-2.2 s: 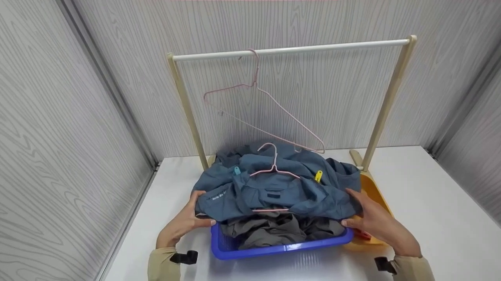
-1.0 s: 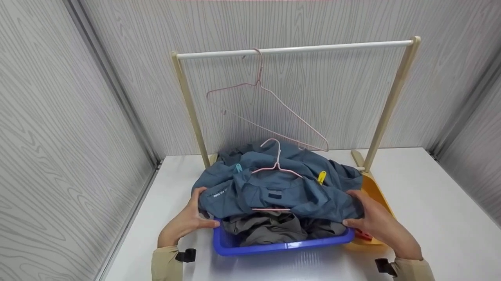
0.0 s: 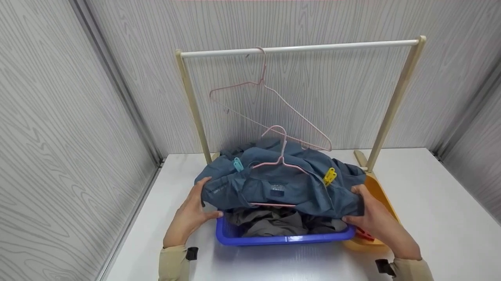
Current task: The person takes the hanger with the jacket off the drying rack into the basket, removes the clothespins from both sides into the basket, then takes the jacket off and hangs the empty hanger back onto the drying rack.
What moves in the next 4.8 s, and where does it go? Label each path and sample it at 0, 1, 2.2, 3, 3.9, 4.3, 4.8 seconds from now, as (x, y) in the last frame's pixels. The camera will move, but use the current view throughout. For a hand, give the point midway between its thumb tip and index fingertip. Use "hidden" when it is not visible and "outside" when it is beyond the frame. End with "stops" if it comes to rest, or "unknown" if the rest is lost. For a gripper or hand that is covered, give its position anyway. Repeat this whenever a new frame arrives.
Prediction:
yellow clothespin: (330, 176) (330, 176) (342, 183) (387, 182) (377, 227) stops
right hand: (343, 201) (350, 193) (345, 180) (384, 177) (382, 182) (373, 181) (328, 173)

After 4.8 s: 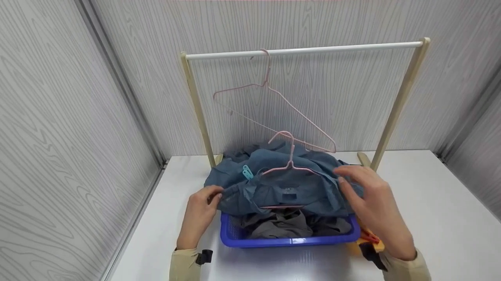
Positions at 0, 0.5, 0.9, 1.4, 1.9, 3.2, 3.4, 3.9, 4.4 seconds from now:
teal clothespin: (247, 173) (247, 173) (247, 175) (253, 175) (259, 174) (405, 198) (404, 201) (385, 237) (385, 237)
left hand: (220, 190) (220, 192) (220, 191) (221, 192) (221, 192) (221, 190) (221, 191) (222, 191) (232, 189)
right hand: (333, 172) (259, 168) (239, 172) (243, 180) (252, 173) (399, 189) (395, 194) (378, 193) (328, 178)

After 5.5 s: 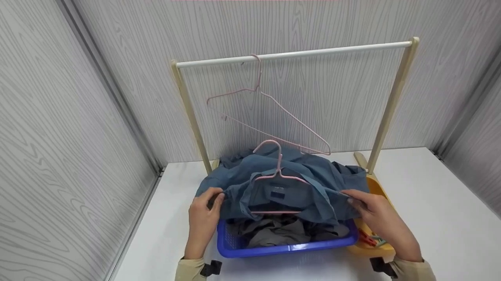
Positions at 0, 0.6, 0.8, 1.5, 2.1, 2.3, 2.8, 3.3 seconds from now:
pink wire hanger: (279, 176) (279, 187) (279, 189) (283, 186) (281, 176) (281, 177) (281, 179) (285, 181)
left hand: (221, 189) (233, 191) (236, 192) (247, 191) (244, 186) (244, 188) stops

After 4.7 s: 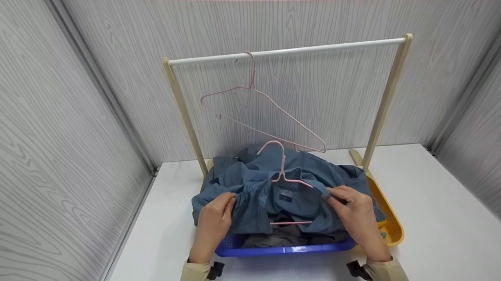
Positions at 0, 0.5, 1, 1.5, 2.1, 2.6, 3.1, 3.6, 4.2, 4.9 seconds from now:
blue-gray jacket: (283, 191) (284, 191) (281, 192) (276, 188) (275, 187) (275, 187) (276, 188) (275, 182) (274, 183) (280, 184)
pink wire hanger: (282, 180) (286, 184) (282, 184) (265, 176) (263, 176) (264, 176) (271, 180) (269, 205) (265, 187) (254, 180)
left hand: (233, 195) (238, 193) (231, 191) (216, 188) (215, 188) (215, 189) (220, 189) (217, 194) (215, 191) (216, 186)
right hand: (321, 189) (312, 191) (321, 188) (345, 180) (343, 178) (341, 174) (346, 176) (353, 178) stops

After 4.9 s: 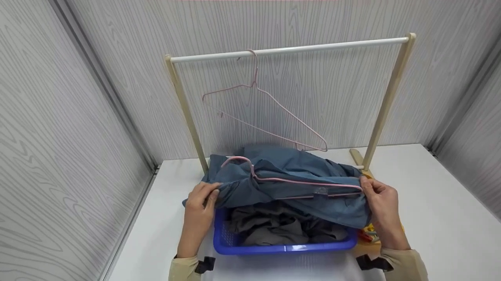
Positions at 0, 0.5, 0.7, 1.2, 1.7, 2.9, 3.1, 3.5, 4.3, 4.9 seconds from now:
pink wire hanger: (256, 179) (257, 168) (259, 169) (260, 167) (253, 157) (272, 168) (281, 174) (296, 185) (314, 176) (322, 172)
left hand: (218, 184) (210, 183) (210, 183) (210, 183) (208, 182) (222, 185) (228, 188) (238, 192) (233, 186) (223, 182)
right hand: (355, 176) (350, 172) (350, 170) (337, 176) (317, 186) (322, 186) (327, 184) (321, 185) (331, 179) (339, 176)

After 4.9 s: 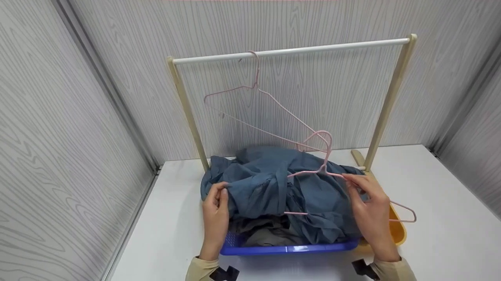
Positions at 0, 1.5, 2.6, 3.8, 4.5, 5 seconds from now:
pink wire hanger: (323, 173) (330, 172) (320, 174) (344, 174) (346, 170) (333, 172)
left hand: (225, 183) (227, 187) (246, 185) (238, 198) (245, 193) (237, 193)
right hand: (341, 177) (349, 176) (338, 181) (363, 175) (364, 174) (354, 181)

